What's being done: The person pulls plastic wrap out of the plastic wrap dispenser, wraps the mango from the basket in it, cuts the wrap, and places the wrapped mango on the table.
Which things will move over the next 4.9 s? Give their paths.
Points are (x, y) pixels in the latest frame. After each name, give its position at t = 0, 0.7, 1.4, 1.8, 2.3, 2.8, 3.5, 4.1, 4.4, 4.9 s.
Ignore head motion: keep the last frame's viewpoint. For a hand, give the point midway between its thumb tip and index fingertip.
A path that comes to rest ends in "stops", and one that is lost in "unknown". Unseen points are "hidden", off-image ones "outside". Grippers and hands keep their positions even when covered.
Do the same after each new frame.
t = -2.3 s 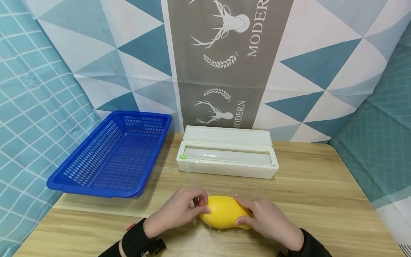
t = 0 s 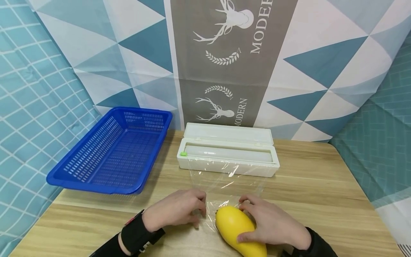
yellow mango: (240, 231) (244, 213) (228, 205) (227, 205) (224, 195) (224, 191) (226, 188) (227, 188) stops
clear plastic wrap sheet: (226, 193) (224, 191) (226, 185) (227, 183) (227, 180) (226, 180) (226, 181) (227, 181) stops
left hand: (198, 224) (197, 230) (206, 218) (208, 206) (205, 192) (204, 186) (205, 183) (223, 201) (222, 193) (220, 189)
right hand: (236, 228) (238, 208) (220, 205) (220, 199) (226, 209) (227, 196) (231, 188) stops

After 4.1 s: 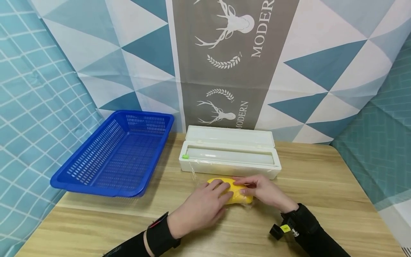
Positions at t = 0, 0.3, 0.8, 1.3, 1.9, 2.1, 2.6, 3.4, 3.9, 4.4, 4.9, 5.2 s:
yellow mango: (229, 191) (231, 191) (231, 189) (231, 186) (230, 183) (230, 183) (228, 183) (228, 181) stops
left hand: (226, 203) (224, 195) (222, 191) (222, 187) (221, 186) (221, 185) (212, 183) (215, 182) (211, 178) stops

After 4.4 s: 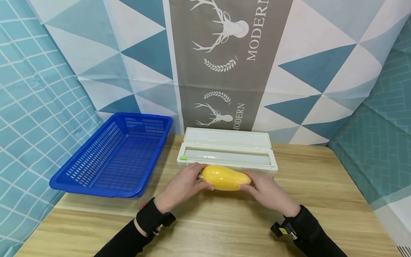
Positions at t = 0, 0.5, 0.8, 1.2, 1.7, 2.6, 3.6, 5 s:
yellow mango: (225, 178) (225, 179) (224, 179) (226, 179) (226, 180) (226, 182) (226, 184) (228, 187)
left hand: (208, 179) (207, 181) (206, 180) (206, 176) (203, 176) (201, 175) (202, 172) (222, 190)

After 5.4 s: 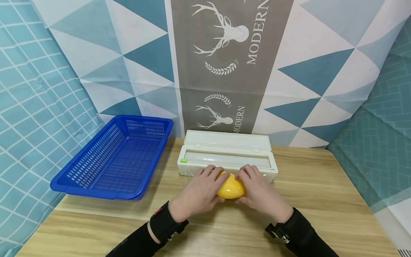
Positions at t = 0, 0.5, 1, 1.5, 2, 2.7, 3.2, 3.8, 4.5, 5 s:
left hand: (223, 189) (214, 186) (211, 188) (210, 186) (209, 181) (207, 177) (207, 175) (205, 179) stops
right hand: (233, 193) (234, 190) (236, 190) (236, 187) (236, 184) stops

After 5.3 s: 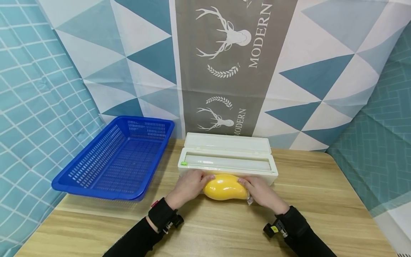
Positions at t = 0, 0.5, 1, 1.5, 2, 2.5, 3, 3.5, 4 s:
left hand: (205, 183) (210, 178) (223, 192) (221, 194) (222, 194) (222, 194) (218, 194) stops
right hand: (236, 182) (237, 186) (241, 186) (243, 188) (245, 186) (237, 186) (231, 194) stops

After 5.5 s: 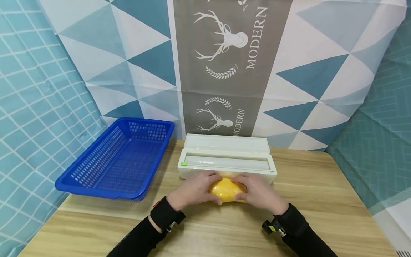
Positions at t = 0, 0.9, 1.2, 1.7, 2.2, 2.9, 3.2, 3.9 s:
clear plastic wrap sheet: (226, 186) (221, 187) (220, 187) (220, 187) (219, 187) (219, 188) (212, 189) (212, 189)
left hand: (218, 192) (195, 161) (193, 161) (191, 165) (190, 168) stops
right hand: (229, 191) (230, 192) (230, 193) (230, 192) (229, 193) (229, 188) (216, 175) (182, 167)

